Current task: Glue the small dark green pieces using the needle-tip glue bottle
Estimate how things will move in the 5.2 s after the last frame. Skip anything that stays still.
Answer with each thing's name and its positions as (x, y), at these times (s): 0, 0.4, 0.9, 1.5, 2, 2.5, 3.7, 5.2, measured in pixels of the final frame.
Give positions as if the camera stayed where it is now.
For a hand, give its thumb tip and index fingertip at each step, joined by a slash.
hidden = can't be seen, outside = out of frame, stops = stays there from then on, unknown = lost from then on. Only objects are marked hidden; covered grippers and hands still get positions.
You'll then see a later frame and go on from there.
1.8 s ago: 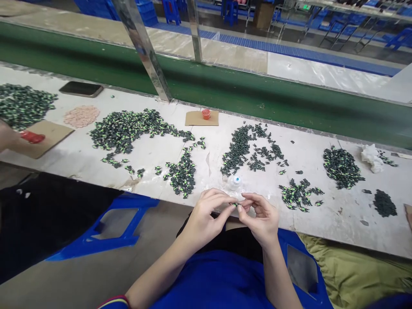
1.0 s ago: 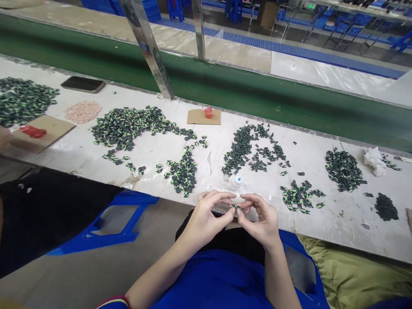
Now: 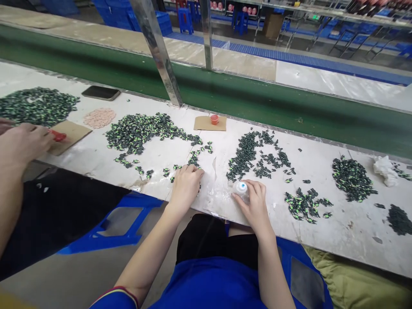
needle-tip glue bottle: (242, 190) (260, 195) (269, 197) (261, 198) (260, 198) (260, 197) (252, 193) (257, 200)
small dark green piece with lime markings: hidden (229, 188) (227, 193) (234, 194) (234, 194) (234, 195) (234, 195) (239, 203)
left hand: (199, 175)/(204, 177) (225, 187)/(231, 189) (224, 193)/(226, 194) (232, 196)/(234, 186) (232, 196)/(232, 193) (232, 196)/(232, 193) (231, 195)/(235, 193) (234, 204)/(239, 200)
right hand: (233, 194)/(238, 183) (251, 201)/(258, 200) (262, 198)/(263, 192) (258, 194)/(258, 199) (257, 194)/(256, 199) (257, 194)/(257, 199) (244, 197)/(263, 196) (248, 216)/(252, 216)

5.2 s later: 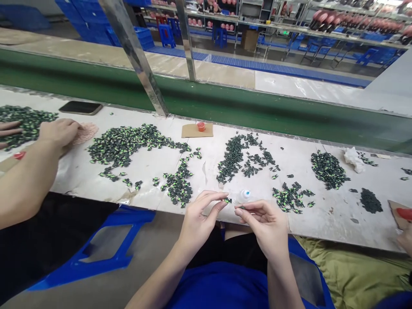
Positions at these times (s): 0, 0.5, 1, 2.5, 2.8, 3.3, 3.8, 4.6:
needle-tip glue bottle: (245, 197) (245, 197) (245, 197) (245, 197) (245, 197) (246, 198) (257, 197) (247, 194)
small dark green piece with lime markings: (229, 200) (230, 205) (228, 206) (227, 214) (249, 209) hidden hidden hidden
left hand: (224, 201)/(228, 197) (224, 204)/(232, 203) (222, 204)/(230, 206) (221, 211)/(231, 213) (215, 203)/(220, 191) (218, 197)/(225, 197) (222, 197)/(227, 192) (220, 198)/(225, 191)
right hand: (236, 210)/(240, 210) (233, 211)/(229, 203) (232, 211)/(227, 209) (228, 213)/(230, 220) (251, 213)/(251, 215) (238, 203)/(246, 190) (252, 198)/(254, 196) (245, 190)/(246, 196)

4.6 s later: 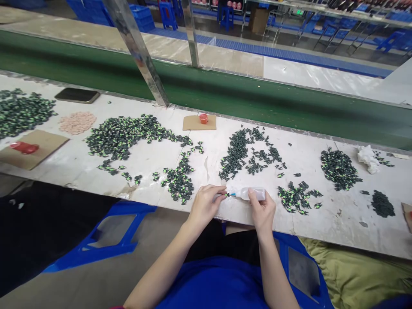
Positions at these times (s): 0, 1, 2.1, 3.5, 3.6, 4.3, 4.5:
needle-tip glue bottle: (252, 194) (252, 194) (235, 186) stops
small dark green piece with lime markings: (227, 195) (227, 195) (216, 190) (232, 203) stops
left hand: (222, 195)/(227, 189) (223, 195)/(227, 190) (211, 190)/(216, 190) (226, 203)/(236, 203) (225, 203)/(234, 203) (228, 206)/(230, 201) (229, 207)/(231, 200)
right hand: (250, 189)/(250, 195) (250, 190)/(251, 195) (262, 172)/(259, 173) (235, 205)/(232, 205) (235, 207)/(231, 205) (234, 208)/(235, 195) (234, 210)/(236, 195)

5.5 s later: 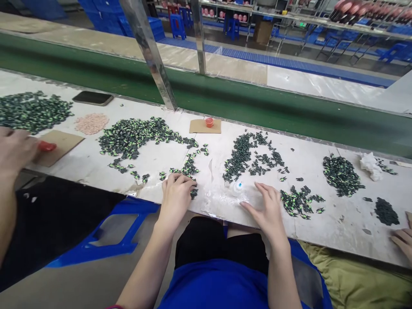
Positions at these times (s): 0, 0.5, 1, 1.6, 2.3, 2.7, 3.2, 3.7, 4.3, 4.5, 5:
needle-tip glue bottle: (239, 187) (250, 195) (251, 197) (244, 195) (244, 195) (244, 195) (258, 194) (236, 189) stops
small dark green piece with lime markings: hidden (221, 197) (222, 197) (223, 196) (222, 197) (223, 196) (222, 196) (220, 197) (218, 193) (223, 194) (236, 202)
left hand: (189, 185)/(196, 187) (218, 195)/(222, 198) (218, 198)/(222, 194) (220, 198)/(220, 195) (220, 198)/(220, 195) (220, 198)/(220, 195) (219, 198)/(221, 195) (217, 196)/(221, 196) (212, 194)/(217, 193) (216, 195)/(223, 193) (230, 200)/(239, 200)
right hand: (242, 201)/(252, 184) (244, 199)/(250, 193) (246, 194)/(246, 198) (239, 193)/(240, 198) (239, 193)/(240, 197) (239, 193)/(241, 198) (254, 191)/(255, 194) (232, 196)/(243, 183) (254, 173)/(252, 175) (256, 186)/(254, 185) (240, 204)/(237, 203)

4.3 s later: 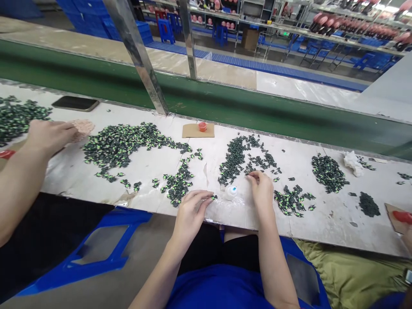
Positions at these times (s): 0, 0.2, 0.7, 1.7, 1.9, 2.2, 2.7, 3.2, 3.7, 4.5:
needle-tip glue bottle: (232, 191) (232, 191) (232, 191) (232, 191) (232, 191) (232, 191) (232, 191) (248, 192) (247, 199) (245, 199)
small dark green piece with lime markings: (214, 197) (220, 197) (233, 205) (232, 209) (233, 210) (236, 210) hidden hidden hidden hidden
left hand: (209, 198)/(214, 197) (213, 199)/(220, 197) (226, 204)/(236, 203) (229, 212)/(232, 210) (229, 213)/(233, 212) (233, 213)/(238, 208) (187, 184)/(192, 181) (212, 197)/(217, 192) (218, 202)/(221, 194) (218, 202)/(221, 194)
right hand: (249, 175)/(247, 177) (251, 188)/(249, 187) (237, 207)/(234, 206) (232, 214)/(235, 202) (232, 214)/(236, 206) (237, 214)/(237, 209) (237, 201)/(245, 185) (241, 197)/(247, 199) (244, 194)/(248, 204) (243, 194)/(247, 204)

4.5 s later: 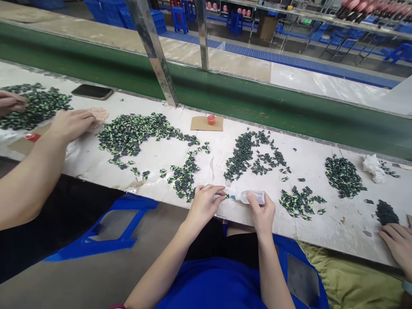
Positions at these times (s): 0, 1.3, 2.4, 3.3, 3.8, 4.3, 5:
needle-tip glue bottle: (251, 197) (257, 193) (216, 175) stops
small dark green piece with lime markings: (227, 196) (228, 198) (228, 197) (233, 189) (237, 193) (236, 197) (250, 199)
left hand: (223, 197)/(226, 190) (223, 198)/(230, 196) (225, 198)/(229, 198) (230, 192)/(234, 191) (233, 195)/(239, 194) (233, 199)/(237, 197) (231, 205)/(236, 197)
right hand: (249, 192)/(253, 202) (255, 193)/(258, 194) (242, 178)/(238, 179) (236, 191)/(236, 191) (239, 197)/(239, 200) (237, 200)/(239, 191) (252, 202)/(254, 198)

